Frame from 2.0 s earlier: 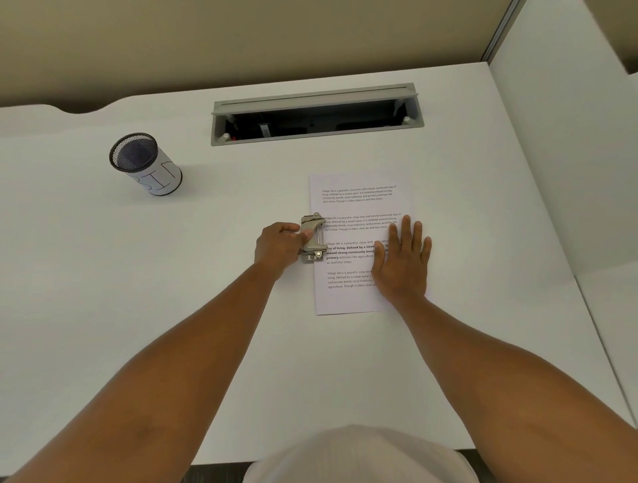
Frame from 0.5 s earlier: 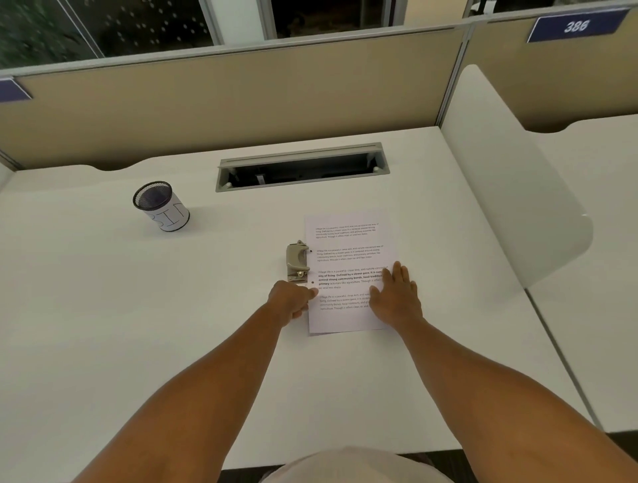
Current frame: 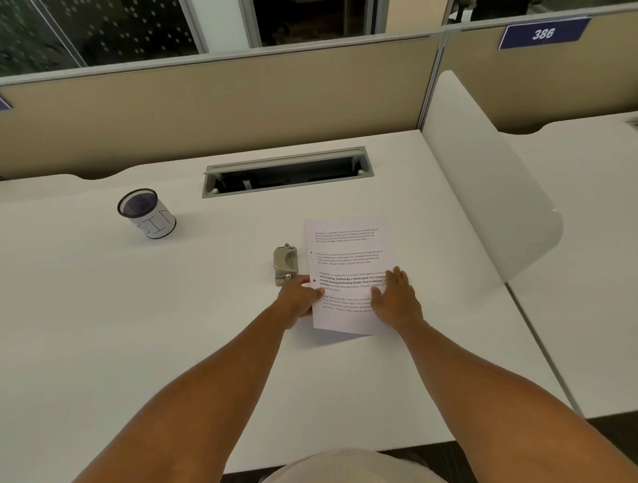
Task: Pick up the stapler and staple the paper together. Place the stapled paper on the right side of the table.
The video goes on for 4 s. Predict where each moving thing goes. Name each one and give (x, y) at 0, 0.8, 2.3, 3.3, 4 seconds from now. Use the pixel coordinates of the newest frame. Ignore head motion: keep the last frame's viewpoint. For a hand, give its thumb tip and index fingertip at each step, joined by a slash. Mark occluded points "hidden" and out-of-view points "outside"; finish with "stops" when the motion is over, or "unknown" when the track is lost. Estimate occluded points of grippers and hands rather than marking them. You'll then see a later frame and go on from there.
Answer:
printed white paper sheets: (349, 275) (343, 236) (336, 233) (386, 224) (411, 218)
left hand: (323, 291)/(318, 281) (299, 265)/(299, 249) (283, 217)/(286, 220) (346, 215)/(347, 214) (377, 208)/(372, 207)
right hand: (375, 286)/(389, 269) (382, 246)/(400, 241) (380, 238)/(382, 234) (431, 217)/(430, 209) (455, 209)/(460, 203)

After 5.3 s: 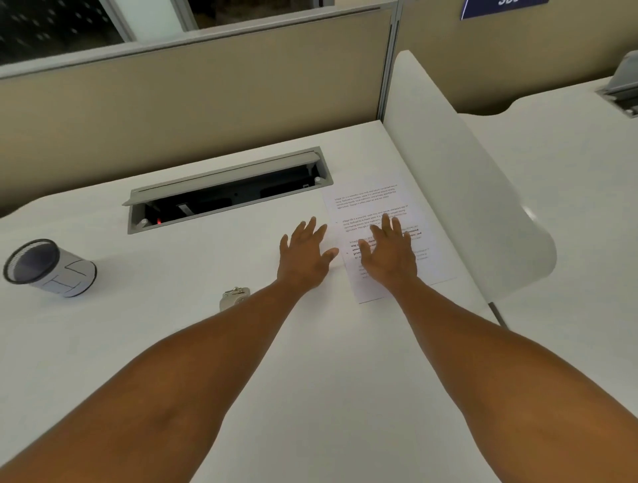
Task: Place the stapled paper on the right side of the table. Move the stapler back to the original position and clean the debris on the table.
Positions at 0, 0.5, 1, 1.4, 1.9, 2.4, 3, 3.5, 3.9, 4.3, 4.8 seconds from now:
metal hole punch (stapler): (234, 300) (234, 300) (234, 300) (236, 313) (237, 314) (229, 310) (199, 314) (111, 338) (77, 356) stops
left hand: (335, 245)/(321, 222) (268, 259)/(259, 237) (224, 299)/(212, 287) (221, 310)/(229, 318) (222, 309)/(228, 321) (211, 308)/(223, 320) (180, 312)/(189, 327) (91, 335)/(101, 346) (58, 353)/(67, 364) (66, 354)/(73, 359) (132, 321)/(124, 317)
right hand: (363, 240)/(374, 226) (311, 260)/(326, 231) (280, 298)/(292, 268) (268, 314)/(277, 287) (265, 327)/(272, 298) (266, 326)/(272, 298) (264, 326)/(272, 298) (259, 325)/(267, 296) (259, 325)/(268, 297) (258, 320)/(266, 300) (249, 296)/(245, 297)

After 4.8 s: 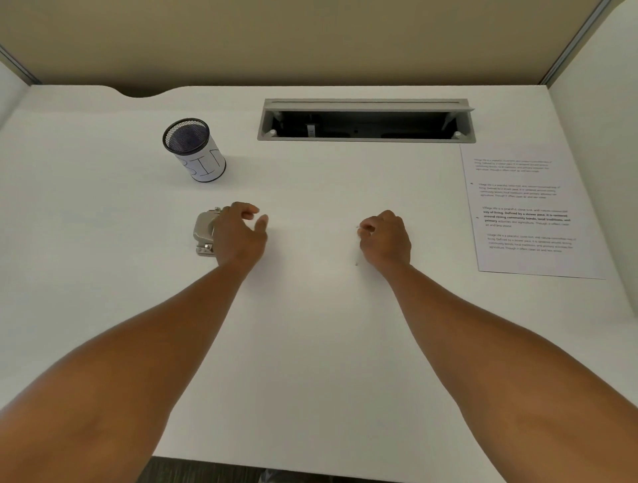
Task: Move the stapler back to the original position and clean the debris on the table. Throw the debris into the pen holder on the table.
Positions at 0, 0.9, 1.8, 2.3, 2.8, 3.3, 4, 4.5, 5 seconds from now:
left hand: (262, 216)/(255, 211) (335, 246)/(335, 241) (360, 260)/(354, 258) (343, 258)/(353, 259) (322, 247)/(334, 247) (277, 217)/(294, 216) (208, 163)/(219, 164) (172, 131)/(178, 134) (171, 132)/(175, 131)
right hand: (368, 229)/(361, 229) (365, 225)/(357, 226) (372, 232)/(369, 236) (377, 238)/(371, 242) (376, 241)/(366, 244) (336, 210)/(326, 212) (248, 158)/(242, 161) (196, 127)/(191, 131) (189, 126)/(186, 127)

